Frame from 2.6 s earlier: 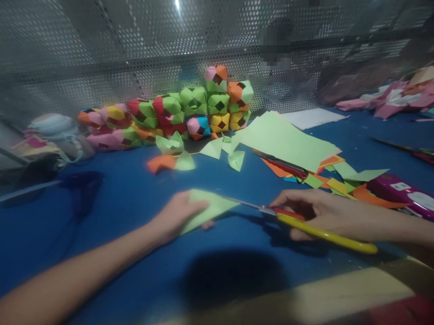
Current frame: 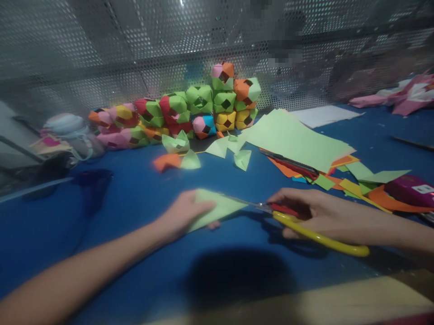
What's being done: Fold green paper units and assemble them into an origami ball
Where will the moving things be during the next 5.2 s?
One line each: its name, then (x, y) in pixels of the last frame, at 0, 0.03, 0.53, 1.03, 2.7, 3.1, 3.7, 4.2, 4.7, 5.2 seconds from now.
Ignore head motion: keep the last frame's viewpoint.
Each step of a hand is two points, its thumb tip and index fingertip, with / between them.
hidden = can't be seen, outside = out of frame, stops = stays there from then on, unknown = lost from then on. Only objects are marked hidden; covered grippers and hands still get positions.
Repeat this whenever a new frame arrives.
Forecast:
light green folded paper: (217, 207) (217, 207) (218, 208) (218, 208) (218, 208) (216, 207) (218, 206) (216, 210) (217, 213) (224, 197)
scissors with yellow and red handles: (290, 218) (290, 218) (289, 218) (284, 219) (371, 177) (371, 167) (365, 184) stops
left hand: (219, 204)/(220, 205) (219, 204)/(220, 205) (219, 205)/(221, 206) (219, 206)/(221, 207) (219, 204)/(215, 208) (219, 204)/(213, 205) (220, 203)/(216, 206) (221, 201)/(220, 203) (219, 195)/(215, 205) (225, 200)/(223, 193)
right hand: (277, 237)/(267, 216) (277, 237)/(267, 216) (277, 236)/(266, 217) (271, 237)/(264, 217) (358, 168)/(380, 168) (342, 152)/(372, 166) (301, 160)/(302, 165) (228, 195)/(231, 205) (233, 197)/(236, 207) (240, 190)/(242, 198)

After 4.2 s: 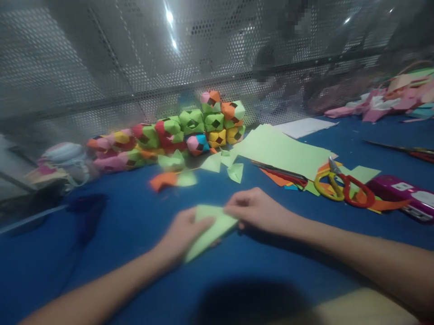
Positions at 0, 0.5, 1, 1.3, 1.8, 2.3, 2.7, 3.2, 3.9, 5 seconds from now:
light green folded paper: (214, 227) (215, 230) (221, 213) (219, 206) (209, 191) (223, 201) (233, 195) (226, 191) (220, 189) (227, 201)
left hand: (218, 217)/(218, 219) (216, 211)/(213, 222) (222, 215)/(220, 209) (221, 217)/(218, 207) (203, 201)/(200, 195) (217, 210)/(214, 203) (212, 205)/(210, 201) (209, 201)/(210, 208) (210, 202)/(211, 207) (225, 214)/(220, 212)
right hand: (224, 210)/(228, 220) (229, 212)/(233, 222) (235, 204)/(238, 212) (234, 201)/(235, 204) (249, 204)/(261, 209) (231, 207)/(234, 207) (239, 200)/(253, 202) (237, 204)/(246, 209) (252, 188)/(256, 194) (233, 213)/(232, 208)

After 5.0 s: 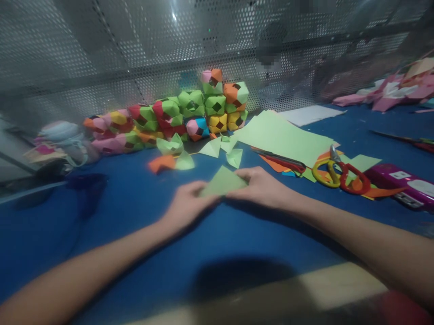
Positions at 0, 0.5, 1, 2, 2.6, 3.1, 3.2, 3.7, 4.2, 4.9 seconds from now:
light green folded paper: (223, 183) (218, 185) (213, 182) (219, 188) (221, 196) (221, 195) (222, 197) (216, 190) stops
left hand: (220, 195)/(216, 194) (220, 197)/(215, 191) (215, 194)/(209, 186) (210, 178)/(212, 178) (220, 179)/(222, 185) (217, 174)/(216, 180) (221, 180)/(220, 185) (213, 177)/(212, 180) (210, 177)/(210, 180) (212, 172)/(214, 179)
right hand: (228, 194)/(227, 190) (230, 196)/(231, 194) (240, 183)/(239, 176) (237, 195)/(237, 190) (230, 193)/(233, 197) (230, 188)/(234, 193) (229, 188)/(233, 194) (234, 188)/(243, 194) (239, 177)/(246, 186) (236, 181)/(236, 187)

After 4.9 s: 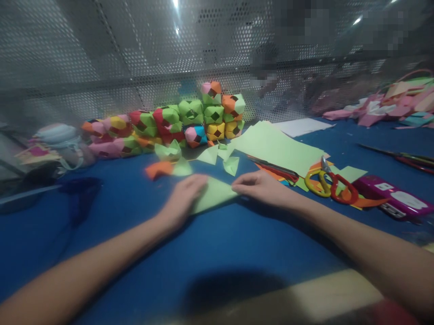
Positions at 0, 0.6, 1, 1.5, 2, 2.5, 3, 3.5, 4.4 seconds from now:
light green folded paper: (213, 194) (214, 188) (217, 189) (219, 199) (221, 202) (223, 197) (222, 201) (227, 205) (226, 217)
left hand: (209, 180)/(211, 186) (208, 192)/(211, 178) (212, 191)/(214, 181) (214, 193)/(216, 190) (216, 194)/(217, 189) (212, 196)/(213, 189) (214, 195)/(211, 185) (211, 204)/(213, 203) (209, 205)/(218, 204)
right hand: (233, 189)/(233, 194) (232, 194)/(229, 196) (231, 192)/(231, 196) (232, 198)/(234, 200) (229, 190)/(233, 198) (232, 190)/(230, 186) (230, 202)/(223, 181) (238, 201)/(227, 188) (242, 208)/(228, 208)

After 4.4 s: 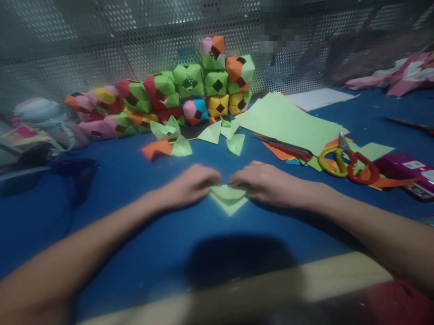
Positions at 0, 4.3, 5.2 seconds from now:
light green folded paper: (229, 198) (198, 204) (203, 186)
left hand: (210, 186)/(220, 185) (183, 201)/(193, 196) (190, 182)/(194, 178)
right hand: (245, 189)/(230, 188) (193, 200)/(210, 204) (210, 173)/(208, 171)

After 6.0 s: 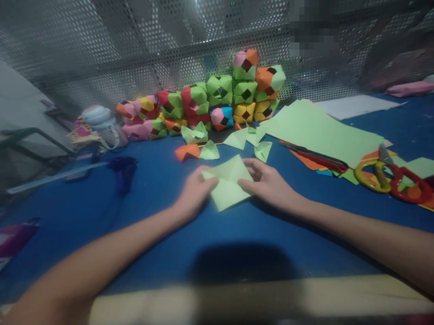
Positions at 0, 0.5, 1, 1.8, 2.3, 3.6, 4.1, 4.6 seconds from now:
light green folded paper: (229, 182) (227, 183) (228, 186) (232, 198) (227, 198) (229, 203) (228, 202) (230, 206)
left hand: (217, 181)/(216, 175) (222, 180)/(223, 169) (223, 183)/(226, 172) (229, 189)/(233, 189) (227, 187)/(227, 193) (228, 188)/(228, 190) (225, 192)/(222, 199) (226, 194)/(228, 199)
right hand: (238, 182)/(233, 165) (235, 184)/(232, 172) (237, 176)/(237, 178) (234, 182)/(236, 187) (229, 191)/(231, 190) (236, 187)/(232, 192) (231, 192)/(231, 192) (236, 190)/(233, 194)

